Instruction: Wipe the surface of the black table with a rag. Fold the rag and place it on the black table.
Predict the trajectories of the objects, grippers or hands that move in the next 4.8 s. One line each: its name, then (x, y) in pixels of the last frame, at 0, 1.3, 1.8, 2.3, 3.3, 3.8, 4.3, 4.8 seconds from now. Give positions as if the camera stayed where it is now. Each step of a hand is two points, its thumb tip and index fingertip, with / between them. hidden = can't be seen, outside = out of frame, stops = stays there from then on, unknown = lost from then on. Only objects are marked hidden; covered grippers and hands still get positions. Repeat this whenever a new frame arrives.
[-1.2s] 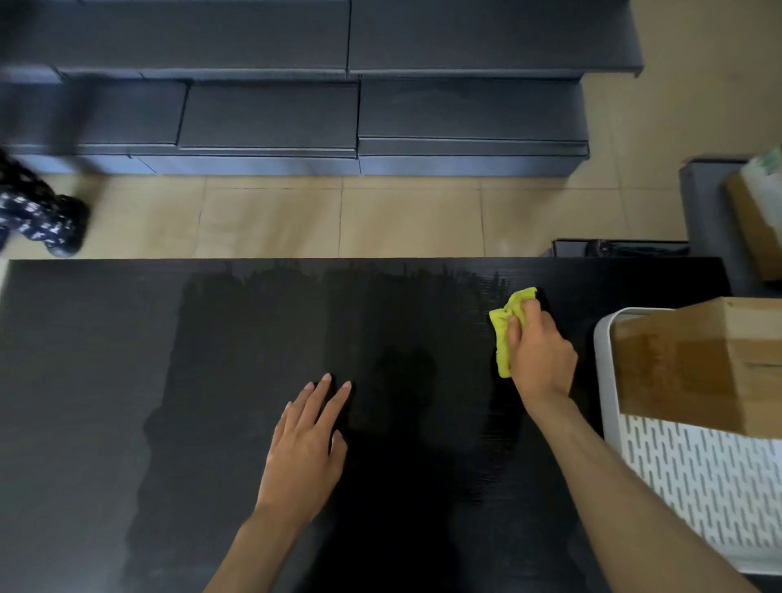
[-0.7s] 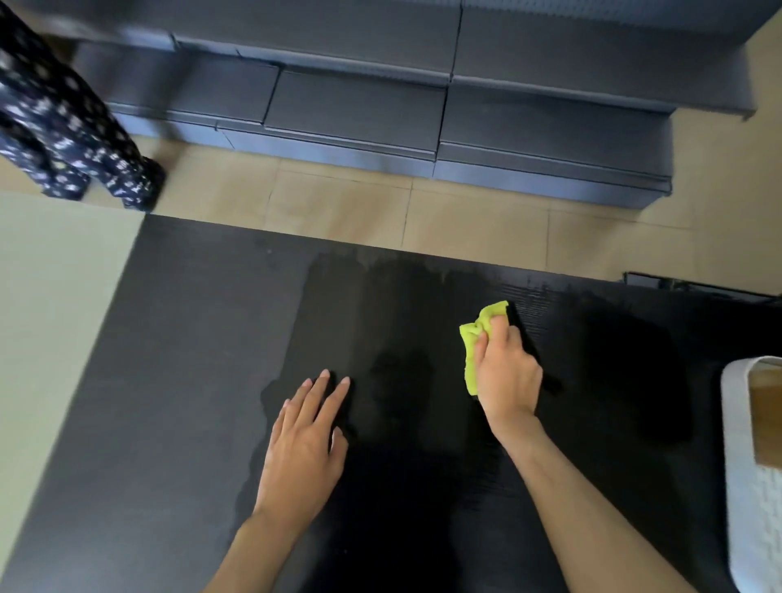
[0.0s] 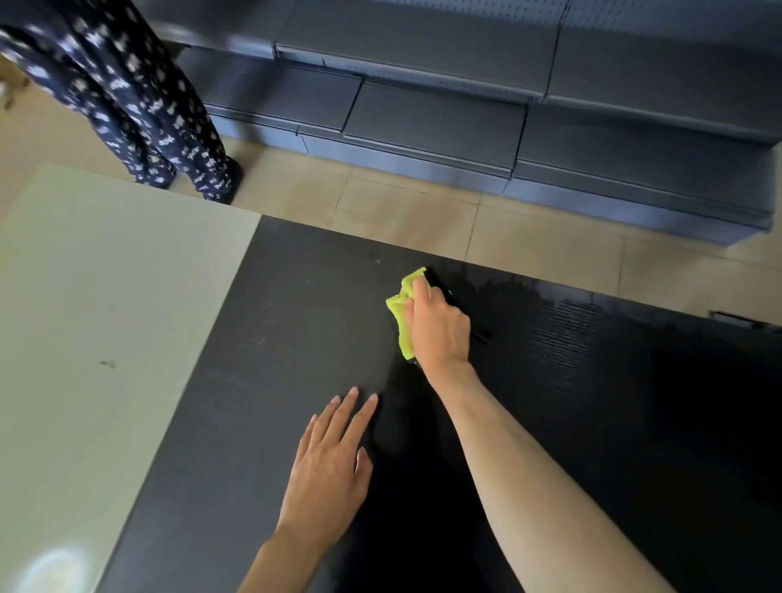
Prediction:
yellow-green rag: (408, 311) (776, 427) outside outside outside outside outside outside
left hand: (360, 451)/(369, 395) (654, 520)/(681, 466) outside/(709, 545) outside outside outside outside outside
right hand: (413, 305)/(423, 294) (781, 449)/outside outside outside outside outside outside outside

